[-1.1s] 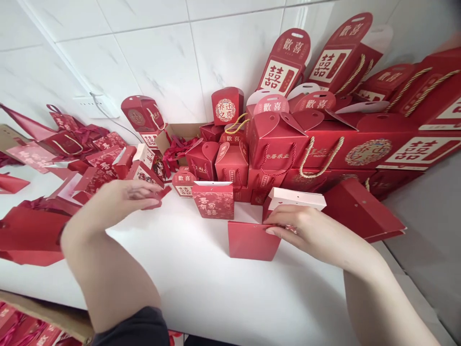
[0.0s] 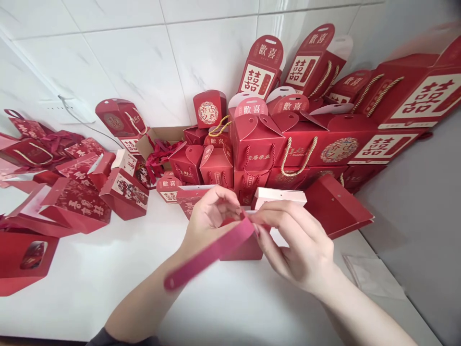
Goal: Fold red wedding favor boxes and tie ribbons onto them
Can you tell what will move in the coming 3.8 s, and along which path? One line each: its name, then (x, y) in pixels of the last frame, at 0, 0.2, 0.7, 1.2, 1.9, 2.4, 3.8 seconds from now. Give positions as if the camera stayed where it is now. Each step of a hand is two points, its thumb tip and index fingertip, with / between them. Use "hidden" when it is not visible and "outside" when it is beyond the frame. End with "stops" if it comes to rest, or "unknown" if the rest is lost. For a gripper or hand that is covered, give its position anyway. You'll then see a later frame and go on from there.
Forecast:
crimson ribbon strap: (210, 255) (212, 224) (195, 225) (215, 234) (205, 203) (203, 205) (251, 269)
left hand: (248, 228)/(241, 216) (248, 229)/(256, 227) (234, 224)/(233, 237) (238, 222)/(240, 233) (230, 209)/(217, 236) (233, 217)/(228, 237) (238, 224)/(238, 238)
right hand: (259, 229)/(250, 225) (259, 222)/(252, 220) (250, 228)/(244, 224) (253, 222)/(246, 224) (243, 225)/(237, 222) (251, 219)/(240, 216) (264, 231)/(261, 227)

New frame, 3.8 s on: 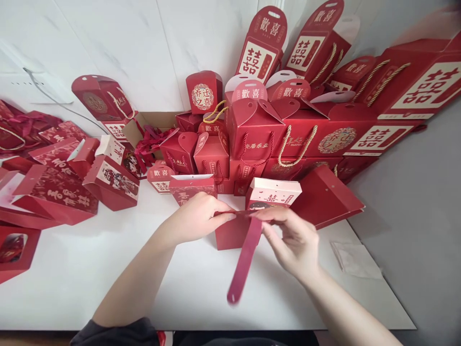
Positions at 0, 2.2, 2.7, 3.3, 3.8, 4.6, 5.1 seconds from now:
plain red favor box with window: (233, 233) (242, 235) (244, 236) (245, 237) (244, 238) (248, 229) (231, 221)
crimson ribbon strap: (246, 258) (221, 253) (242, 205) (235, 212) (236, 213) (244, 199) (230, 189)
right hand: (259, 221)/(256, 217) (247, 237)/(240, 248) (254, 197)/(254, 208) (245, 214)/(244, 224) (245, 215)/(247, 229) (252, 215)/(247, 218) (241, 199)/(242, 207)

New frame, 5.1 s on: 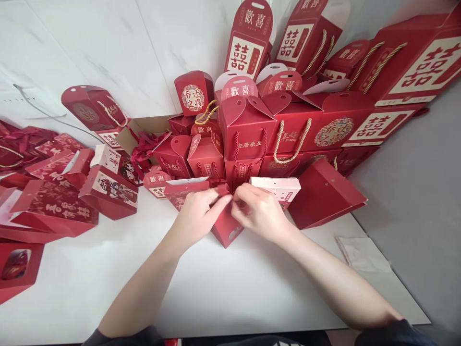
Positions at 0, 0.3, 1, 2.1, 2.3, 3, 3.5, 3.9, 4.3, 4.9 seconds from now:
crimson ribbon strap: (226, 191) (229, 188) (234, 191) (232, 200) (232, 199) (234, 199) (234, 204) (232, 207) (231, 210) (226, 203)
left hand: (228, 196)/(213, 209) (229, 201)/(226, 209) (229, 204)/(227, 212) (226, 207)/(231, 209) (226, 206)/(229, 209) (226, 206)/(227, 212) (230, 213)/(229, 214) (224, 213)/(228, 218) (231, 223)/(230, 214) (234, 213)/(230, 214)
right hand: (238, 201)/(239, 209) (239, 198)/(239, 207) (236, 198)/(242, 203) (238, 207)/(236, 205) (241, 206)/(236, 204) (236, 207)/(239, 207) (242, 211)/(243, 216) (240, 215)/(242, 219) (241, 212)/(237, 219) (243, 210)/(238, 214)

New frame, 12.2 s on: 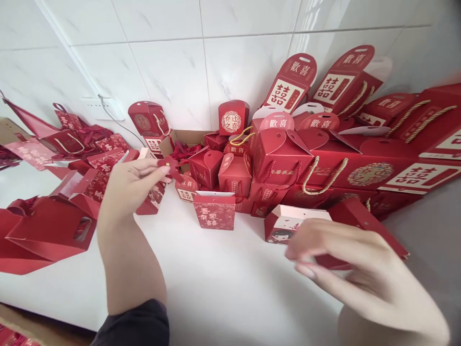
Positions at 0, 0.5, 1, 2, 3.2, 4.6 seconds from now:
crimson ribbon strap: (171, 170) (278, 226) (269, 228) (277, 212) (264, 203) (266, 212)
left hand: (170, 172)/(169, 172) (259, 225)/(269, 227) (257, 225)/(270, 226) (267, 216)/(268, 210) (256, 207)/(253, 219) (260, 214)/(254, 221)
right hand: (300, 270)/(299, 274) (281, 235)/(282, 227) (285, 233)/(281, 232) (285, 214)/(285, 216) (285, 205)/(276, 206) (273, 214)/(268, 211)

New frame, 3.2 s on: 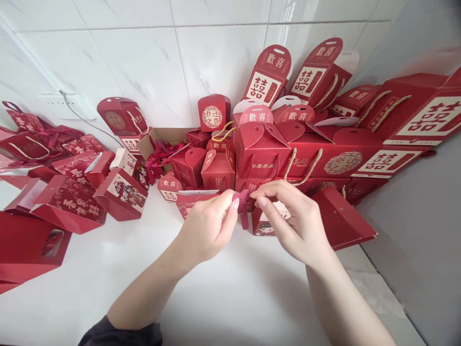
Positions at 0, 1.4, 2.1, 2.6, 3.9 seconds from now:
crimson ribbon strap: (243, 200) (246, 209) (247, 228) (250, 218) (308, 209)
left hand: (236, 205)/(233, 218) (240, 212)/(234, 220) (242, 218)/(238, 224) (250, 218)/(245, 222) outside
right hand: (263, 201)/(254, 203) (252, 211)/(247, 209) (257, 202)/(255, 207) (266, 194)/(264, 202) (355, 196)/(336, 190)

